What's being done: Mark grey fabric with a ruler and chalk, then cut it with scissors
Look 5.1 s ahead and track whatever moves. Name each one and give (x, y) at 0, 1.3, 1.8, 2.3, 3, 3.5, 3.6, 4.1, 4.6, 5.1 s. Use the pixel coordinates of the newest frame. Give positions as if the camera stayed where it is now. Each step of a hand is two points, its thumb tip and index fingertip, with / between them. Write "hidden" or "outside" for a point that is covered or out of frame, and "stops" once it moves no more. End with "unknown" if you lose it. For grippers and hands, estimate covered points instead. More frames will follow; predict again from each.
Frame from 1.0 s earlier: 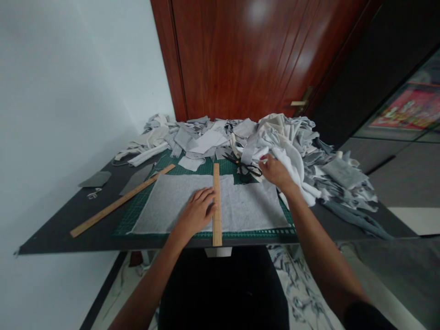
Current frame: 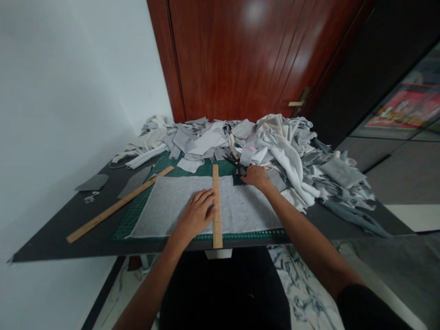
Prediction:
black tailor's scissors: (238, 165) hidden (238, 286) (243, 286) (229, 282) (237, 281) (238, 281) (242, 279) (243, 277) (246, 282)

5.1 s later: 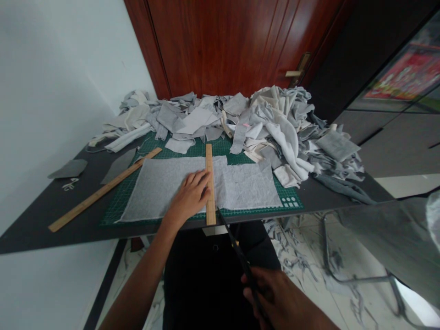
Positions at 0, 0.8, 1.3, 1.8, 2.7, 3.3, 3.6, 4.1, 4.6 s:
black tailor's scissors: (241, 253) (232, 259) (231, 255) (233, 254) (231, 251) (238, 247) (242, 250) (242, 257) (226, 218)
left hand: (209, 188)/(212, 174) (209, 188)/(212, 174) (209, 188)/(212, 175) (210, 188)/(211, 174) (208, 188)/(215, 177) (205, 188)/(214, 177) (205, 186)/(214, 177) (250, 214)/(249, 204) (253, 210)/(256, 208)
right hand: (242, 289)/(241, 289) (237, 302)/(227, 301) (226, 292)/(230, 296) (229, 295)/(233, 292) (227, 295)/(230, 286) (241, 282)/(242, 279) (245, 288)/(249, 284) (244, 287)/(247, 283) (239, 281)/(237, 273)

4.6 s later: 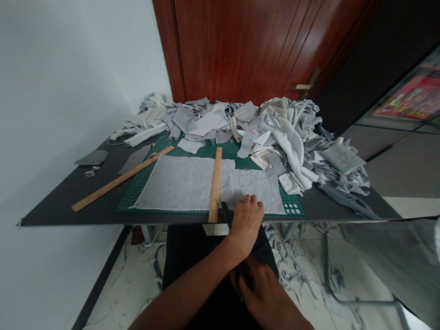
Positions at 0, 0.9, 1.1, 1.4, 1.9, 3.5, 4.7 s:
black tailor's scissors: (228, 217) (245, 268) (227, 216) (225, 217) (224, 211) hidden (230, 234)
left hand: (256, 211)/(258, 210) (254, 210)/(255, 213) (252, 210)/(256, 212) (252, 210)/(256, 213) (257, 212)/(256, 214) (211, 193)/(220, 184) (212, 192)/(220, 185)
right hand: (237, 277)/(235, 270) (239, 275)/(238, 279) (235, 273)/(227, 269) (230, 268)/(224, 261) (227, 266)/(221, 258) unknown

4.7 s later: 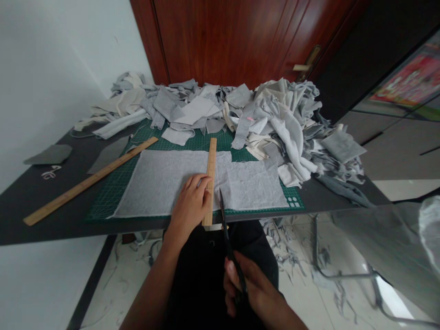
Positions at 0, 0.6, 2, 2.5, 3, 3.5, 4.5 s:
black tailor's scissors: (228, 238) (233, 239) (219, 221) (220, 220) (222, 216) (221, 203) (217, 200)
short wooden ruler: (210, 180) (210, 180) (210, 180) (210, 180) (207, 179) (200, 178) (200, 176)
left hand: (205, 190)/(213, 181) (209, 190)/(213, 182) (206, 195)/(211, 199) (210, 195)/(215, 190) (205, 195)/(209, 187) (202, 198)/(211, 194) (203, 198)/(210, 195)
right hand: (225, 262)/(223, 277) (238, 259)/(237, 280) (212, 234)/(214, 250) (212, 235)/(214, 249) (230, 219)/(219, 243) (218, 205)/(217, 227) (208, 204)/(209, 222)

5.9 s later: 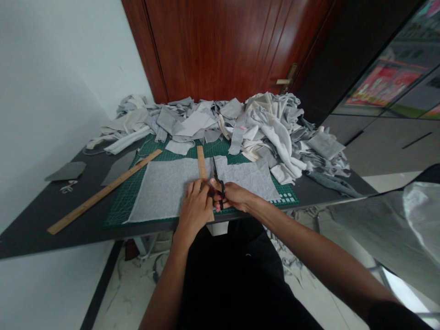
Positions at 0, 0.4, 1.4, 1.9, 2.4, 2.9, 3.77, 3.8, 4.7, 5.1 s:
black tailor's scissors: (217, 180) (218, 179) (218, 173) (230, 142) (228, 133) (235, 130) (242, 126) (241, 126) (224, 140) (228, 138)
short wooden ruler: (203, 180) (204, 179) (208, 176) (207, 173) (205, 171) (201, 168) (200, 174) stops
grey fabric piece: (246, 180) (246, 180) (246, 180) (246, 180) (240, 176) (239, 170) (238, 175) (238, 175) (229, 165) (230, 165)
left hand: (207, 195)/(214, 188) (207, 195)/(213, 189) (206, 194)/(213, 193) (208, 195)/(214, 189) (205, 196)/(212, 182) (199, 191)/(207, 180) (214, 159)/(212, 158) (214, 159)/(213, 158) (208, 148)/(205, 139) (208, 145)/(204, 138)
right hand: (206, 179)/(209, 194) (206, 175)/(210, 193) (207, 169)/(216, 182) (225, 148)/(228, 162) (223, 149)/(227, 152) (232, 139)/(235, 147) (232, 141)/(236, 143) (232, 141)/(236, 143) (229, 158)/(232, 152) (235, 156)/(238, 148)

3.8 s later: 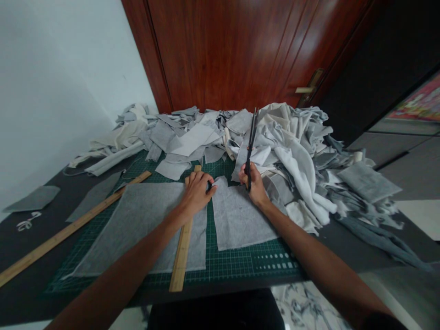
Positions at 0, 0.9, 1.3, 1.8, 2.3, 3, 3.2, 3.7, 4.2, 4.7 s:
black tailor's scissors: (251, 150) (228, 165) (233, 163) (233, 168) (229, 172) stops
grey fabric piece: (242, 214) (231, 207) stops
left hand: (215, 186)/(213, 185) (206, 177)/(204, 162) (206, 173)/(204, 161) (204, 170)/(203, 164) (205, 171)/(205, 168) stops
right hand: (237, 171)/(243, 171) (232, 189)/(237, 182) (240, 187)/(244, 177) (246, 188)/(245, 176) (244, 191)/(242, 181) (245, 190)/(243, 182) (245, 190)/(244, 184) (243, 189)/(243, 185) stops

